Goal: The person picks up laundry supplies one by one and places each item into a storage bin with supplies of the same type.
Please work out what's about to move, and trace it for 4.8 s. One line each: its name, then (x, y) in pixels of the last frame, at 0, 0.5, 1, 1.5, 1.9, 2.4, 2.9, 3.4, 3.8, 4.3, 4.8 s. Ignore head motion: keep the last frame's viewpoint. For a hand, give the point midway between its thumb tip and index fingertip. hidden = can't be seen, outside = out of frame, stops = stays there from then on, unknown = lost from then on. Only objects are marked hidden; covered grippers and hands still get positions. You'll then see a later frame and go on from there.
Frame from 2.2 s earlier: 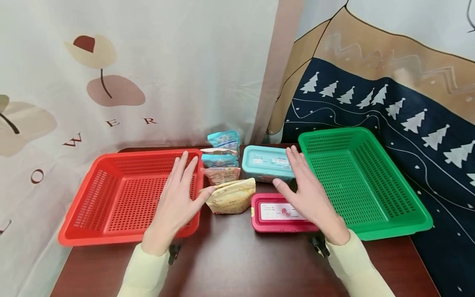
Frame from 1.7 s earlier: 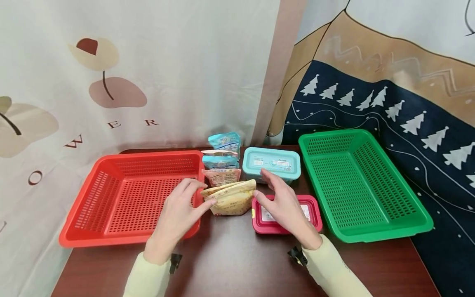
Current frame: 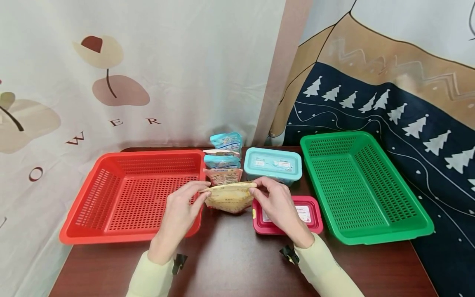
yellow laundry pouch: (229, 198) (228, 197) (226, 196) (216, 191) (184, 181) (160, 166) (165, 164) (171, 169) stops
left hand: (204, 191) (200, 190) (197, 185) (181, 175) (141, 162) (120, 154) (131, 156) (139, 162) (140, 163) (150, 161) (156, 156)
right hand: (244, 189) (242, 189) (242, 186) (236, 179) (202, 170) (173, 156) (174, 154) (177, 158) (178, 160) (177, 155) (200, 153)

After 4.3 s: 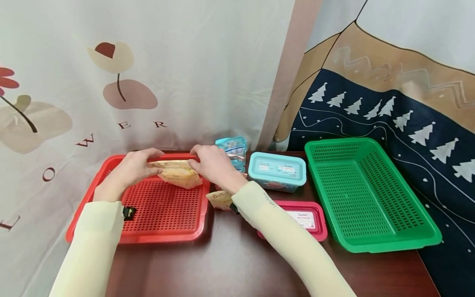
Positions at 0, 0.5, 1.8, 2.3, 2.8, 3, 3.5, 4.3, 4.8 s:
yellow laundry pouch: (220, 200) (220, 200) (220, 200) (220, 200) (233, 198) (234, 201) (238, 195) (231, 187) (213, 185)
left hand: (156, 163) (163, 158) (213, 189) (215, 194) (211, 196) (211, 194) (214, 186) (203, 176) (183, 171)
right hand: (183, 158) (205, 156) (243, 184) (240, 189) (242, 191) (242, 190) (247, 185) (242, 176) (225, 173)

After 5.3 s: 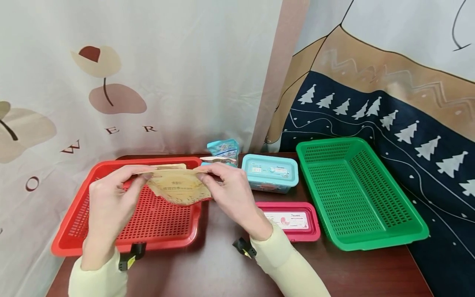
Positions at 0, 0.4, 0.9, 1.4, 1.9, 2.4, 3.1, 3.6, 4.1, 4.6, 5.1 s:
yellow laundry pouch: (180, 186) (165, 187) (160, 187) (165, 189) (166, 190) (166, 192) (151, 192) stops
left hand: (142, 172) (127, 172) (123, 175) (133, 179) (133, 178) (137, 184) (137, 174) (157, 174) (176, 168) (198, 169) (203, 173)
right hand: (189, 174) (172, 177) (165, 177) (171, 179) (170, 180) (169, 182) (176, 178) (219, 161) (244, 158) (235, 166) (230, 172)

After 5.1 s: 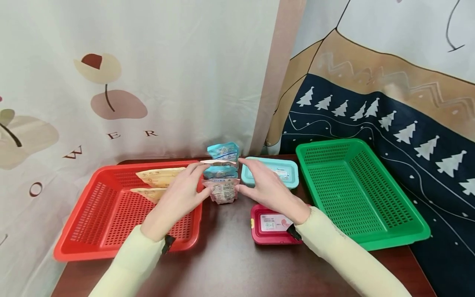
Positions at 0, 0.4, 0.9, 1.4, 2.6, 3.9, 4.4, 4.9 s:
small pink laundry pouch: (223, 191) (223, 191) (223, 191) (225, 191) (221, 197) (169, 209) (156, 214) (162, 217)
left hand: (203, 176) (206, 180) (204, 182) (205, 185) (197, 184) (137, 195) (127, 203) (143, 208)
right hand: (229, 175) (225, 182) (224, 182) (226, 182) (224, 182) (169, 196) (154, 201) (160, 204)

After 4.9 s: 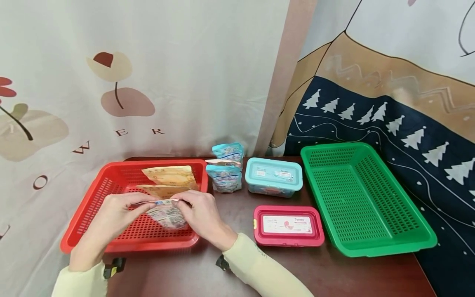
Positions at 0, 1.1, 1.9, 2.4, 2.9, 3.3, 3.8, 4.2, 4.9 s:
small pink laundry pouch: (166, 214) (175, 209) (166, 207) stops
small blue laundry pouch: (225, 178) (225, 178) (225, 178) (225, 178) (225, 178) (225, 178) (233, 184) (226, 175) (179, 167)
left hand: (148, 204) (157, 200) (157, 196) (191, 185) (224, 176) (224, 175) (224, 173) (214, 164) (165, 150)
right hand: (164, 201) (174, 199) (200, 210) (234, 200) (254, 197) (253, 198) (255, 197) (252, 201) (197, 227)

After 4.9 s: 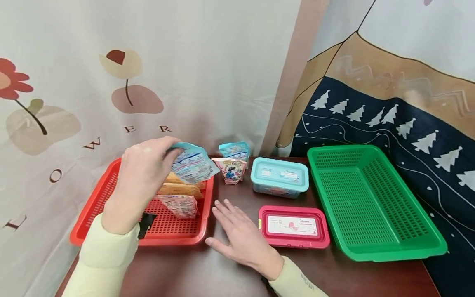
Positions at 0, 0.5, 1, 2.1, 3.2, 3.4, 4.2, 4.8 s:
small blue laundry pouch: (193, 164) (158, 159) (123, 154) (135, 179) (142, 183) stops
left hand: (174, 147) (135, 141) (90, 134) (116, 166) (128, 172) (128, 171) (141, 159) (192, 165)
right hand: (203, 224) (192, 224) stops

